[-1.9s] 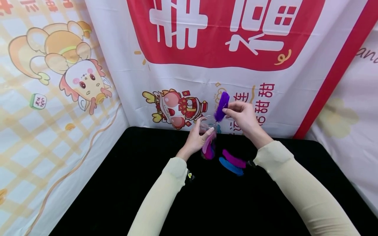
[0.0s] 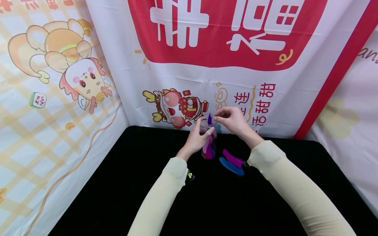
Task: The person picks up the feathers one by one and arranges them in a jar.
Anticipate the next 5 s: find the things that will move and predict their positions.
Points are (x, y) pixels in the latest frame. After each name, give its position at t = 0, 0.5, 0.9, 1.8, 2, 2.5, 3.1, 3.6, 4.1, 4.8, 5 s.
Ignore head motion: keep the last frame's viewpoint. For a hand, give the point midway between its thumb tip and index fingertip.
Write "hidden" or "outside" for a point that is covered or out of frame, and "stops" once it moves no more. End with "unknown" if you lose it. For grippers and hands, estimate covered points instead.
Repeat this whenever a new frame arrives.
dark purple feather: (210, 127) (212, 146) stops
right hand: (211, 117) (212, 118) (215, 120) (225, 130) (227, 133) (230, 141) (229, 150) (228, 154) (227, 157) stops

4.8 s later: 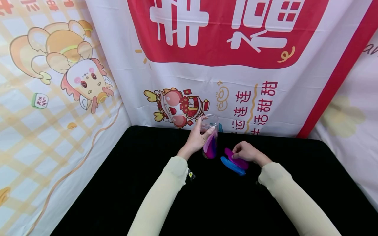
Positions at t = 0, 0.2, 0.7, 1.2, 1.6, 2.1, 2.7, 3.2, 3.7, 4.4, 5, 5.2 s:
magenta feather: (236, 159) (236, 159) (237, 159) (237, 158) (238, 155) (234, 154) (231, 144) (231, 133) (230, 127) (230, 121) (229, 115) (228, 113)
right hand: (230, 156) (229, 156) (230, 155) (231, 152) (233, 150) (232, 146) (230, 136) (231, 125) (232, 119) (232, 113) (232, 108) (231, 106)

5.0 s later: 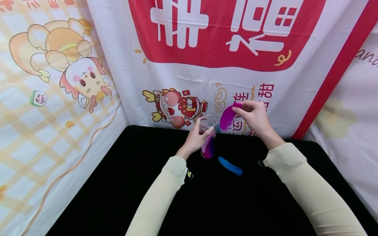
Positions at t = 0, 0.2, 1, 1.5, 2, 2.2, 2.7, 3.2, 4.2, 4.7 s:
magenta feather: (228, 115) (227, 113) (221, 107) (217, 111) (215, 115) (214, 116) (211, 122) (211, 123) (207, 140) (207, 140)
right hand: (230, 108) (230, 106) (223, 99) (218, 103) (216, 108) (214, 110) (212, 115) (210, 116) (207, 120) (211, 119)

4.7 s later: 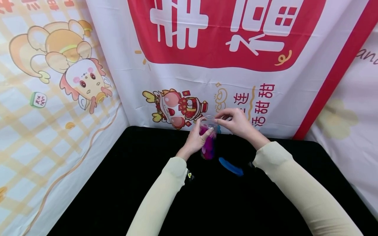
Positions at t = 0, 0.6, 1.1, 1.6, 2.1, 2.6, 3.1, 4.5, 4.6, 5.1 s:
right hand: (211, 119) (217, 124) (219, 129) (222, 134) (223, 139) (222, 143) (220, 148) (222, 160) stops

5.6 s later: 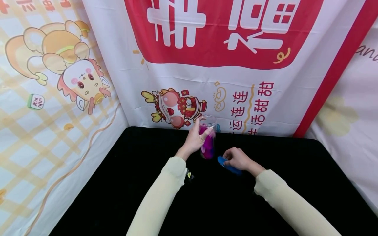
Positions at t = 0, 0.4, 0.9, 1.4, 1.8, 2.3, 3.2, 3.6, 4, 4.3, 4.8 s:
blue feather: (229, 166) (229, 166) (227, 166) (225, 161) (225, 158) (227, 155) (228, 149) (228, 148) (228, 145) (227, 142) (228, 138)
right hand: (221, 162) (222, 161) (222, 158) (222, 152) (222, 150) (224, 147) (225, 141) (226, 139) (225, 136) (225, 134) (225, 129)

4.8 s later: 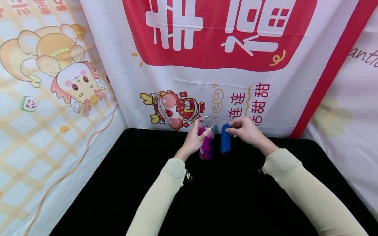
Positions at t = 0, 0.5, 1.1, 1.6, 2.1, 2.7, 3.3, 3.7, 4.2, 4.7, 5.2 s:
blue feather: (226, 138) (225, 129) (224, 119) (222, 111) (216, 109) (211, 114) (209, 119) (209, 123) (207, 131) (205, 147) (205, 147)
right hand: (223, 130) (224, 121) (224, 111) (223, 104) (217, 101) (211, 106) (208, 111) (208, 115) (206, 120) (207, 120) (209, 121)

